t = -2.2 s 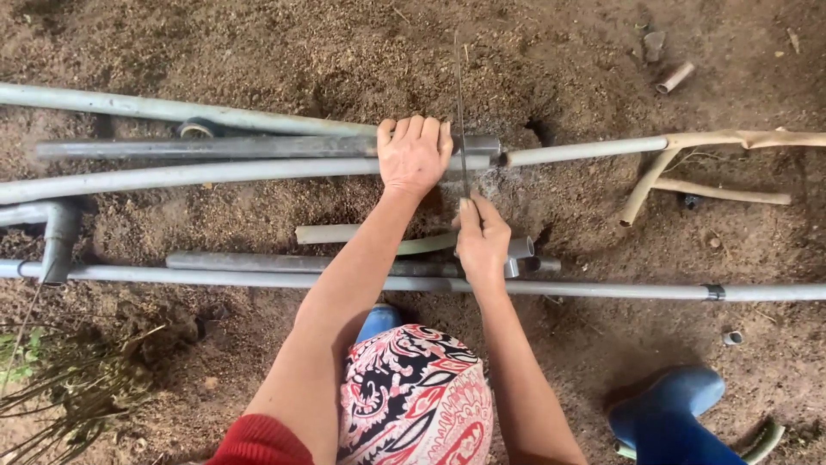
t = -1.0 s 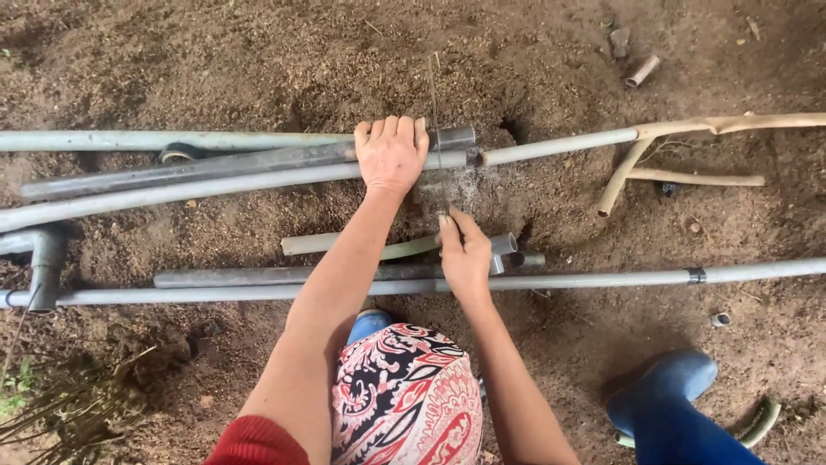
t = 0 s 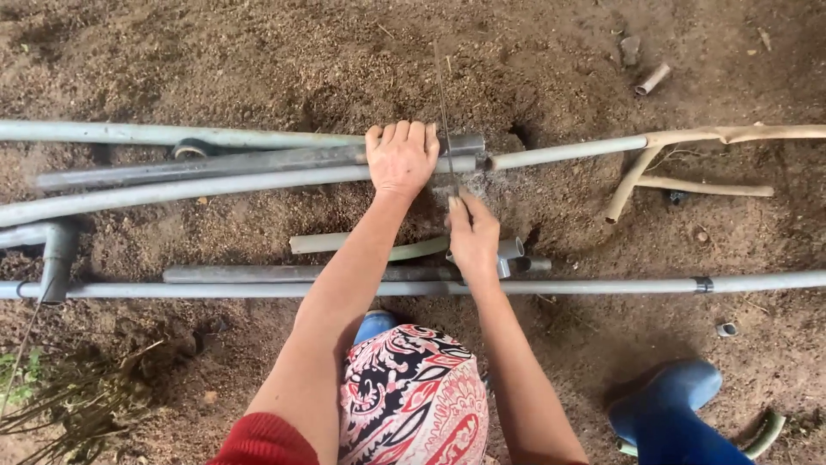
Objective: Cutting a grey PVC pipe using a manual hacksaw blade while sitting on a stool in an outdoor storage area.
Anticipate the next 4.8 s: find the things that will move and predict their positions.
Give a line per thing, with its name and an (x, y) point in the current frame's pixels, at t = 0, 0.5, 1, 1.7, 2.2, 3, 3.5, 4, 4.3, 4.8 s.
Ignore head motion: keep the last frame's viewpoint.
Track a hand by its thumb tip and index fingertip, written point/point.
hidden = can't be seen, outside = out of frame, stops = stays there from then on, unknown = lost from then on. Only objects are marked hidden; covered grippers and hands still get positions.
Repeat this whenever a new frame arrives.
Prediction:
hacksaw blade: (447, 132) (448, 137) (451, 161) (450, 162) (448, 133) (452, 161) (452, 151) (450, 149) (450, 164) (451, 164)
right hand: (456, 200)/(454, 193) (458, 207)/(458, 200) (461, 242)/(463, 234) (454, 243)/(453, 235) (457, 202)/(456, 198) (459, 246)/(463, 238) (458, 229)/(458, 223) (461, 220)/(458, 215) (458, 254)/(457, 245) (460, 256)/(460, 246)

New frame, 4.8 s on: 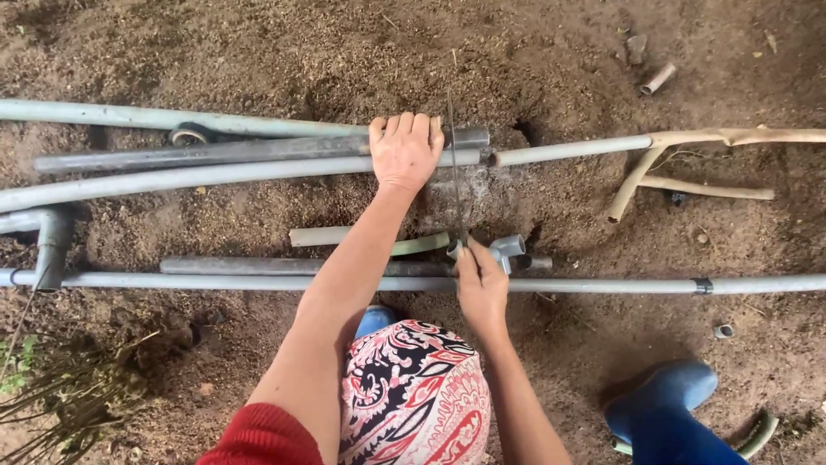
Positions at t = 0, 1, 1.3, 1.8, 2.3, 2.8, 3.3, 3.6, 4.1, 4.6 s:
hacksaw blade: (454, 160) (456, 154) (452, 155) (452, 157) (453, 144) (453, 138) (451, 144) (453, 155) (453, 152) (453, 143)
right hand: (462, 253)/(461, 243) (462, 232)/(463, 227) (459, 242)/(459, 234) (460, 247)/(461, 237) (461, 217)/(459, 213) (457, 207)/(460, 201) (454, 218)/(458, 209) (456, 237)/(460, 231) (457, 229)/(459, 223) (459, 210)/(461, 204)

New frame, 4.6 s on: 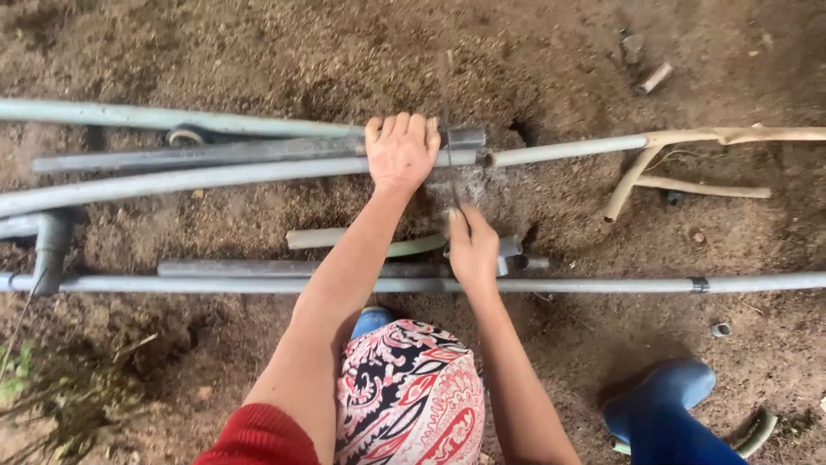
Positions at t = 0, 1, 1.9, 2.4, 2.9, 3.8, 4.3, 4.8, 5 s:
hacksaw blade: (449, 142) (446, 126) (448, 127) (447, 159) (447, 147) (450, 154) (450, 155) (451, 151) (449, 129)
right hand: (456, 209)/(458, 203) (451, 196)/(453, 191) (455, 191)/(458, 187) (456, 254)/(458, 244) (457, 221)/(456, 216) (460, 238)/(462, 229) (458, 241)/(461, 234) (459, 240)/(463, 231) (453, 198)/(456, 191)

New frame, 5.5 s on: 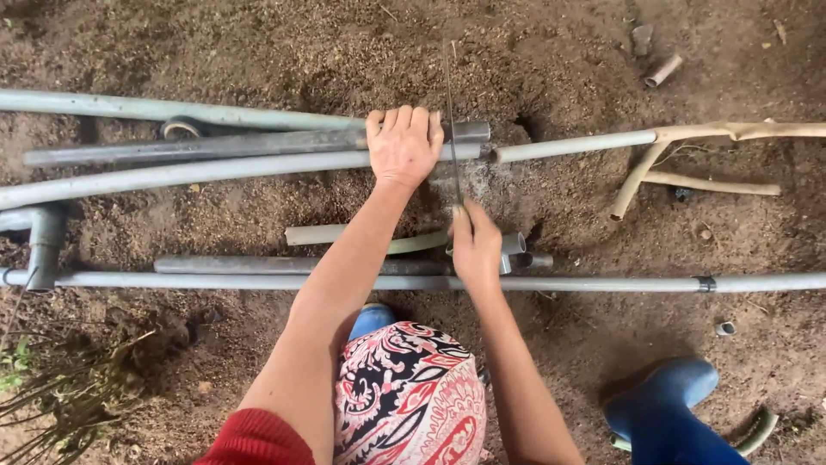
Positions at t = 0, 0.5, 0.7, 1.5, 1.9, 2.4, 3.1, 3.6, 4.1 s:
right hand: (460, 208)/(461, 200) (462, 216)/(459, 208) (464, 237)/(460, 226) (463, 230)/(464, 223) (462, 223)/(463, 216) (465, 237)/(464, 230) (456, 197)/(458, 191) (461, 207)/(460, 201) (463, 222)/(464, 214)

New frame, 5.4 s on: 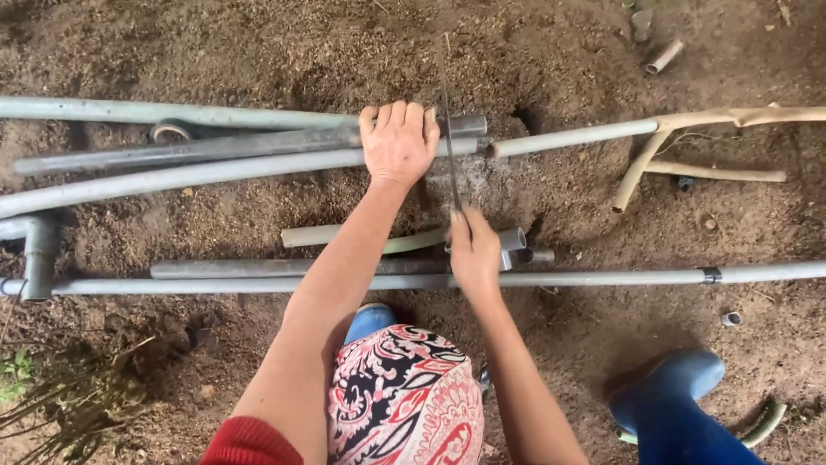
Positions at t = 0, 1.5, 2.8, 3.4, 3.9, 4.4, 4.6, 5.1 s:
hacksaw blade: (449, 136) (448, 143) (449, 133) (448, 134) (448, 138) (449, 146) (449, 123) (447, 119)
right hand: (457, 214)/(456, 206) (459, 237)/(452, 235) (459, 210)/(460, 201) (455, 210)/(455, 197) (457, 219)/(458, 205) (459, 238)/(461, 225) (454, 190)/(456, 180) (454, 191)/(456, 179)

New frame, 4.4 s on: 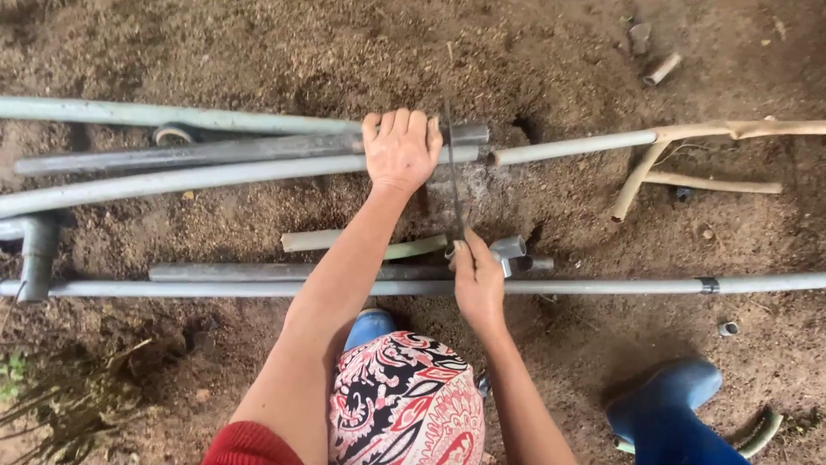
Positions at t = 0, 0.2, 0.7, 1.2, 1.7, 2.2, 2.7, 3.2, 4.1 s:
hacksaw blade: (452, 152) (452, 130) (451, 125) (453, 131) (453, 140) (452, 136) (452, 145) stops
right hand: (461, 244)/(463, 231) (456, 196)/(458, 186) (457, 197)/(458, 185) (458, 203)/(459, 192) (457, 215)/(457, 203) (456, 208)/(457, 200) (457, 227)/(461, 215) (457, 221)/(461, 211) (459, 234)/(463, 216)

